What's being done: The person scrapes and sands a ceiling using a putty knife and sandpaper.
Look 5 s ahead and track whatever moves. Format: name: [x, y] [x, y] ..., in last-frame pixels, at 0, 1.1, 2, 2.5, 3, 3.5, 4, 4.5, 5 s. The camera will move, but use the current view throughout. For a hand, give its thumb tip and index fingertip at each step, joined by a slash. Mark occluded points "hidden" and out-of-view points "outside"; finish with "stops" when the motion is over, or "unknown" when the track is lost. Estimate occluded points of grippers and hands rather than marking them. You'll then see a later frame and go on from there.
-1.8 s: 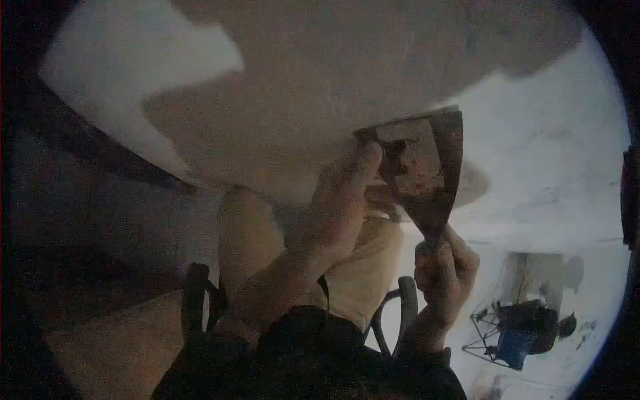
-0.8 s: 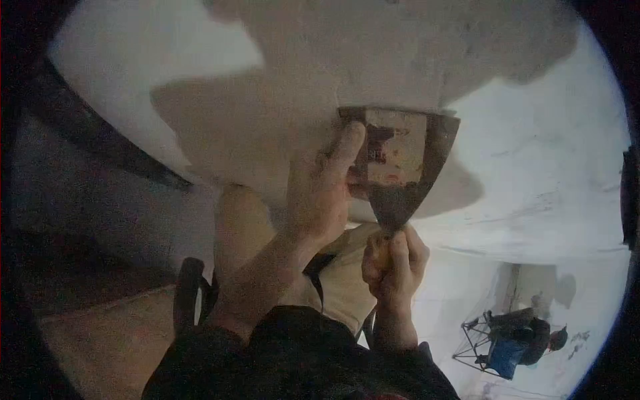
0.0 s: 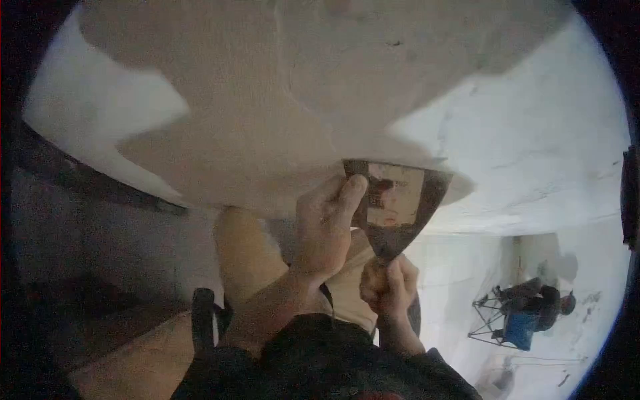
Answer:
putty knife with yellow handle: [392, 220] [302, 248] [293, 245] [291, 247] [289, 250] [288, 262] [281, 242] [267, 162] [81, 74]
left hand: [355, 179]/[368, 192] [281, 233]/[281, 231] [290, 237]/[284, 234] [291, 241]/[280, 232] [289, 241]/[283, 240] [281, 262]/[281, 250] [163, 323]/[58, 298] [218, 186]/[246, 145] unknown
right hand: [393, 262]/[374, 269] [321, 276]/[333, 246] [305, 288]/[301, 261] [298, 286]/[296, 264] [295, 288]/[295, 265] [302, 313]/[301, 285] [286, 379]/[277, 288] [282, 297]/[243, 210] [158, 323]/[147, 163]

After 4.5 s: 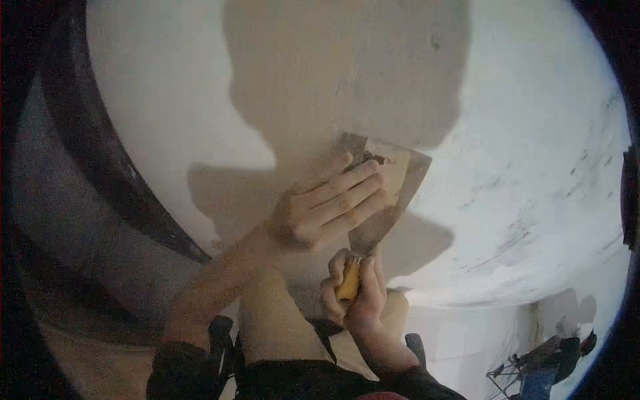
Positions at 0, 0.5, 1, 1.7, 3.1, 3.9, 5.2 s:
putty knife with yellow handle: [378, 206] [370, 175] [358, 134] [327, 89] [338, 212] [352, 211] [359, 203]
left hand: [364, 210]/[382, 198] [358, 166]/[376, 146] [349, 126]/[365, 100] [317, 84]/[332, 60] [325, 206]/[339, 188] [340, 202]/[353, 181] [352, 197]/[363, 164]
right hand: [373, 257]/[354, 228] [362, 230]/[350, 197] [349, 191]/[340, 162] [314, 134]/[308, 115] [323, 263]/[313, 237] [343, 261]/[329, 239] [342, 260]/[322, 238]

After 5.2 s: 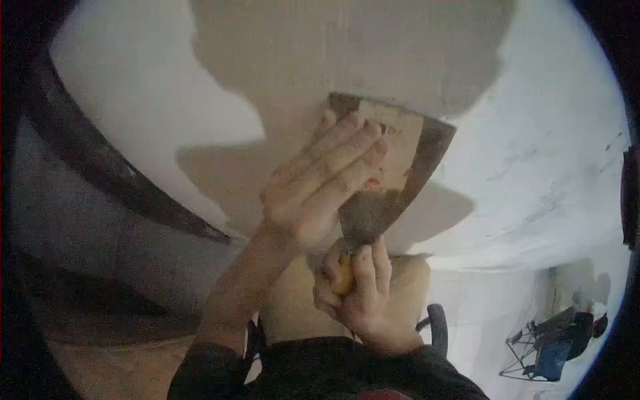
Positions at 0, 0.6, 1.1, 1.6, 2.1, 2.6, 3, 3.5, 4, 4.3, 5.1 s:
putty knife with yellow handle: [380, 185] [329, 172] [305, 176] [229, 135] [202, 117] [176, 62] [184, 1] [124, 11] hidden hidden outside
left hand: [372, 181]/[382, 147] [319, 157]/[324, 119] [293, 153]/[297, 113] [202, 108]/[206, 52] [178, 72]/[190, 13] [163, 16]/outside outside unknown
right hand: [367, 244]/[345, 220] [324, 244]/[299, 213] [300, 250]/[283, 211] [239, 242]/[233, 195] [214, 244]/[215, 180] [184, 194]/[191, 147] [166, 117]/[178, 93] [118, 146]/[140, 116] [49, 117]/[84, 89] [52, 121]/[99, 76] [99, 138]/[132, 93]

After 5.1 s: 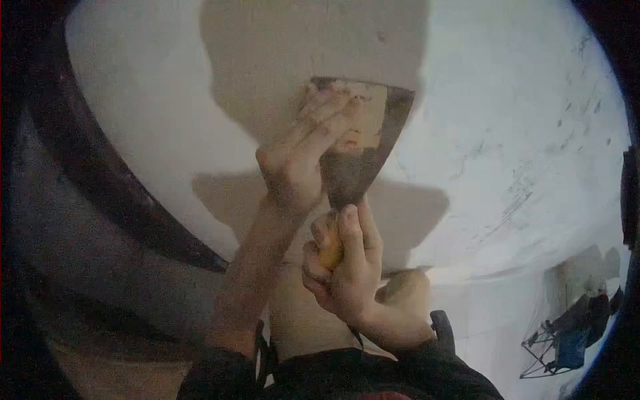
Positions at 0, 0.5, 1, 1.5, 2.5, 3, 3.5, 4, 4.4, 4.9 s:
putty knife with yellow handle: [354, 153] [356, 127] [371, 129] [387, 67] [350, 40] [355, 305] [337, 310] [335, 286] [363, 210] [311, 147]
left hand: [341, 119]/[354, 98] [345, 92]/[360, 69] [345, 84]/[356, 67] [368, 37]/[379, 20] [323, 5]/outside [310, 291]/[315, 273] [256, 302]/[252, 290] [253, 296]/[247, 286] [268, 284]/[262, 274] [270, 283]/[266, 280]
right hand: [355, 202]/[334, 182] [361, 187]/[337, 168] [372, 175]/[348, 167] [400, 117]/[366, 114] [366, 101]/[326, 91] [363, 330]/[359, 325] [343, 330]/[342, 319] [349, 315]/[349, 303] [351, 242]/[371, 207] [297, 165]/[324, 138]

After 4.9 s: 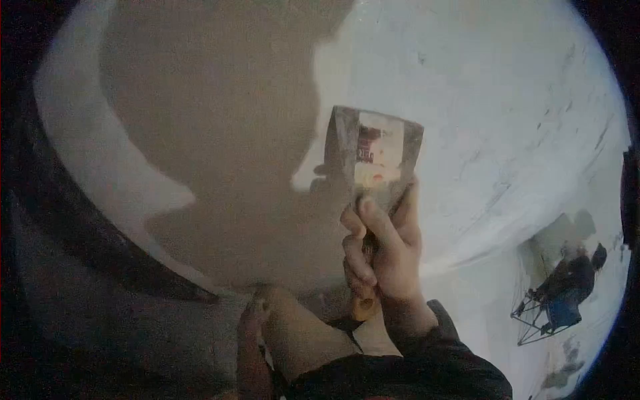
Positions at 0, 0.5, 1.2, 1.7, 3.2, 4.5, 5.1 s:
putty knife with yellow handle: [374, 178] [345, 192] [339, 196] [362, 169] [382, 156] [407, 143] [390, 141]
left hand: [269, 306]/[262, 304] [263, 309]/[255, 306] [259, 318]/[256, 307] [263, 309]/[254, 305] [272, 302]/[260, 297] [283, 295]/[275, 293] [283, 290]/[274, 287]
right hand: [372, 198]/[376, 167] [337, 209]/[348, 181] [324, 213]/[342, 200] [349, 174]/[365, 165] [374, 151]/[383, 145] [401, 142]/[404, 140] [382, 143]/[389, 137]

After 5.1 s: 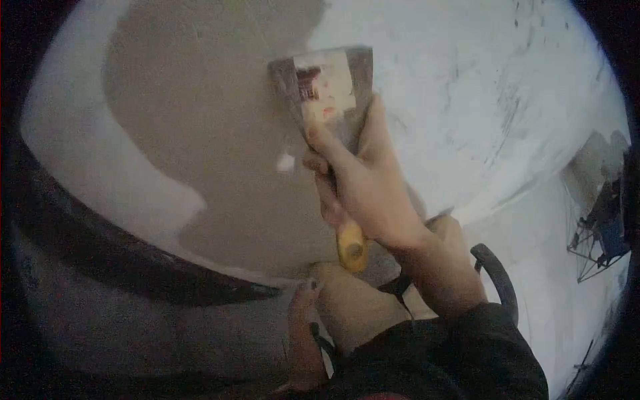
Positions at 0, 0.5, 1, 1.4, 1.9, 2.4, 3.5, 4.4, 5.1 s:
putty knife with yellow handle: [331, 118] [328, 118] [363, 158] [415, 269] [387, 229] [389, 274] [405, 255] [339, 87] [305, 68]
left hand: [323, 284]/[314, 281] [322, 283]/[314, 281] [317, 280]/[310, 279] [381, 282]/[375, 258] [380, 223]/[380, 207] [283, 268]/[276, 254] [338, 262]/[316, 251] [316, 72]/[317, 48] [283, 49]/[278, 22]
right hand: [316, 126]/[333, 111] [312, 118]/[331, 106] [355, 172]/[369, 155] [414, 293]/[416, 277] [395, 270]/[385, 251] [412, 293]/[409, 278] [426, 272]/[417, 261] [372, 148]/[354, 118] [332, 141]/[321, 105]

